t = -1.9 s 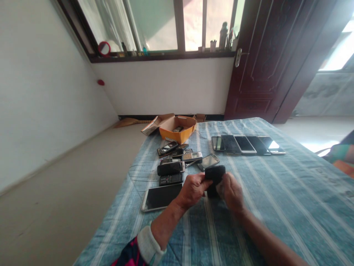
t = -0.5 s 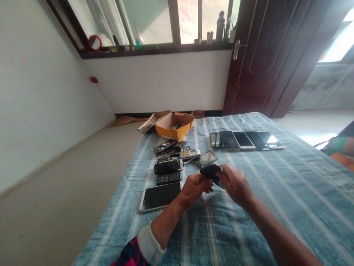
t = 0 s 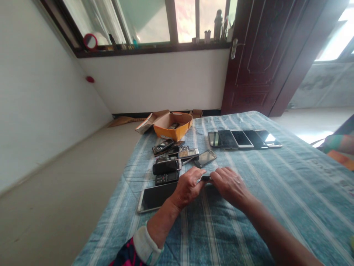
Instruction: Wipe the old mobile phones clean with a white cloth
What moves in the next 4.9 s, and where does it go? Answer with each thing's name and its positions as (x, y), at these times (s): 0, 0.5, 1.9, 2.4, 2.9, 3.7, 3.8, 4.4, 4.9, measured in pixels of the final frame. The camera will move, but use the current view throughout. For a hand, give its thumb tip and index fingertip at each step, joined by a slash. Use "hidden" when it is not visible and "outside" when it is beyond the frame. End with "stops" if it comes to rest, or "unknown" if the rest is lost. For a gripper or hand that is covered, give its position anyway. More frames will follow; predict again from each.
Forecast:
white cloth: hidden hidden (223, 176) (232, 173) (243, 174) (234, 173) (240, 173) (238, 172) (237, 172)
right hand: (209, 181)/(214, 183) (218, 177)/(224, 181) (219, 174)/(225, 178) (205, 169)/(209, 176) (214, 170)/(220, 177) (205, 174)/(211, 179) (213, 172)/(218, 178) (218, 171)/(224, 176) (209, 173)/(214, 178)

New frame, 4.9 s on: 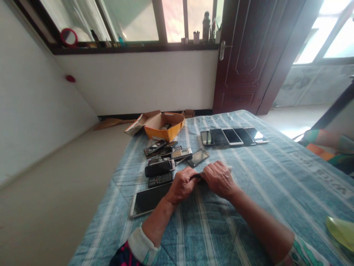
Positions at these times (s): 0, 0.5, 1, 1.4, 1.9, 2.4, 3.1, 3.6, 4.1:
black smartphone: (199, 176) (209, 173) (208, 171) (208, 171) (208, 171) (209, 171) (209, 171) (207, 172) (205, 174)
white cloth: (228, 169) (235, 167) (236, 171) (236, 179) (247, 181) (240, 182) (240, 178) (229, 154) (203, 170)
right hand: (202, 172)/(208, 177) (243, 152)/(236, 159) (246, 154)/(237, 157) (240, 169)/(235, 161) (255, 172)/(250, 163) (253, 195)/(243, 177) (246, 185)/(239, 179) (237, 163)/(233, 165) (211, 175)/(208, 179)

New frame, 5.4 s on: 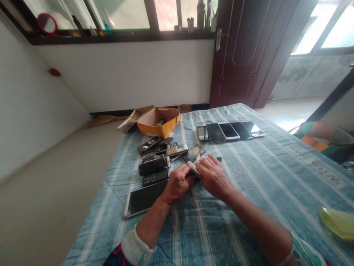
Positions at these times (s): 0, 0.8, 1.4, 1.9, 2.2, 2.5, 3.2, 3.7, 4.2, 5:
white cloth: (195, 166) (197, 167) (199, 167) (219, 154) (202, 161) (208, 160) (220, 155) (218, 159) (223, 159) (222, 155)
right hand: (199, 170)/(195, 171) (203, 167)/(201, 170) (202, 167)/(202, 169) (223, 153)/(221, 159) (205, 164)/(203, 167) (210, 160)/(210, 164) (222, 150)/(217, 153) (218, 153)/(213, 153) (222, 151)/(221, 152) (223, 145)/(219, 146)

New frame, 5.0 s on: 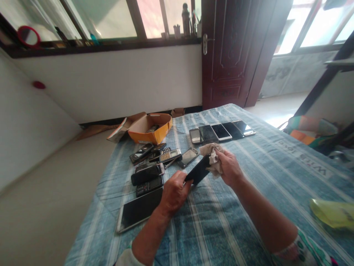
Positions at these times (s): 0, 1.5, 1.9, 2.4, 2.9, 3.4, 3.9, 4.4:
black smartphone: (198, 171) (192, 175) (188, 180) (188, 178) (190, 176) (192, 175) (191, 175) (191, 177)
white cloth: (213, 158) (200, 167) (187, 174) (192, 172) (195, 170) (198, 170) (198, 170) (196, 174)
right hand: (214, 148)/(210, 149) (200, 169)/(200, 173) (190, 176)/(189, 181) (193, 172)/(194, 178) (197, 169)/(196, 174) (199, 167)/(197, 171) (199, 165)/(197, 171) (197, 168)/(196, 174)

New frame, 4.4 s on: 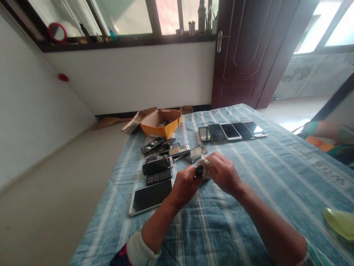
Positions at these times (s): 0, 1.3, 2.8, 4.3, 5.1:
black smartphone: (199, 171) (195, 168) (202, 174) (206, 175) (202, 176)
white cloth: (205, 168) (203, 171) (210, 176) (220, 175) (206, 172)
left hand: (203, 174)/(200, 179) (205, 174)/(205, 173) (197, 174)/(199, 173) (198, 175)/(200, 175) (199, 176)/(200, 177)
right hand: (207, 163)/(205, 168) (207, 166)/(207, 171) (212, 171)/(212, 175) (223, 172)/(223, 177) (207, 167)/(207, 172)

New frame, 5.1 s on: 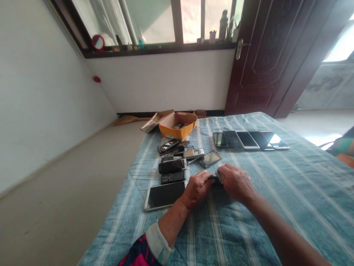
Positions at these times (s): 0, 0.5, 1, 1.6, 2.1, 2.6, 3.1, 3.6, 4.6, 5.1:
black smartphone: (216, 180) (213, 178) (214, 179) (215, 181) (217, 183) (220, 181) (224, 183) (214, 180) (215, 181) (219, 183)
white cloth: (221, 177) (215, 176) (216, 178) (218, 180) (219, 180) (222, 179) (235, 180) (215, 177) (219, 181) (224, 179)
right hand: (222, 172)/(221, 177) (219, 172)/(217, 177) (215, 179)/(216, 183) (225, 181)/(221, 184) (226, 183)/(226, 186) (229, 182)/(228, 187) (240, 184)/(239, 189) (222, 181)/(221, 186) (223, 182)/(222, 186) (228, 183)/(228, 186)

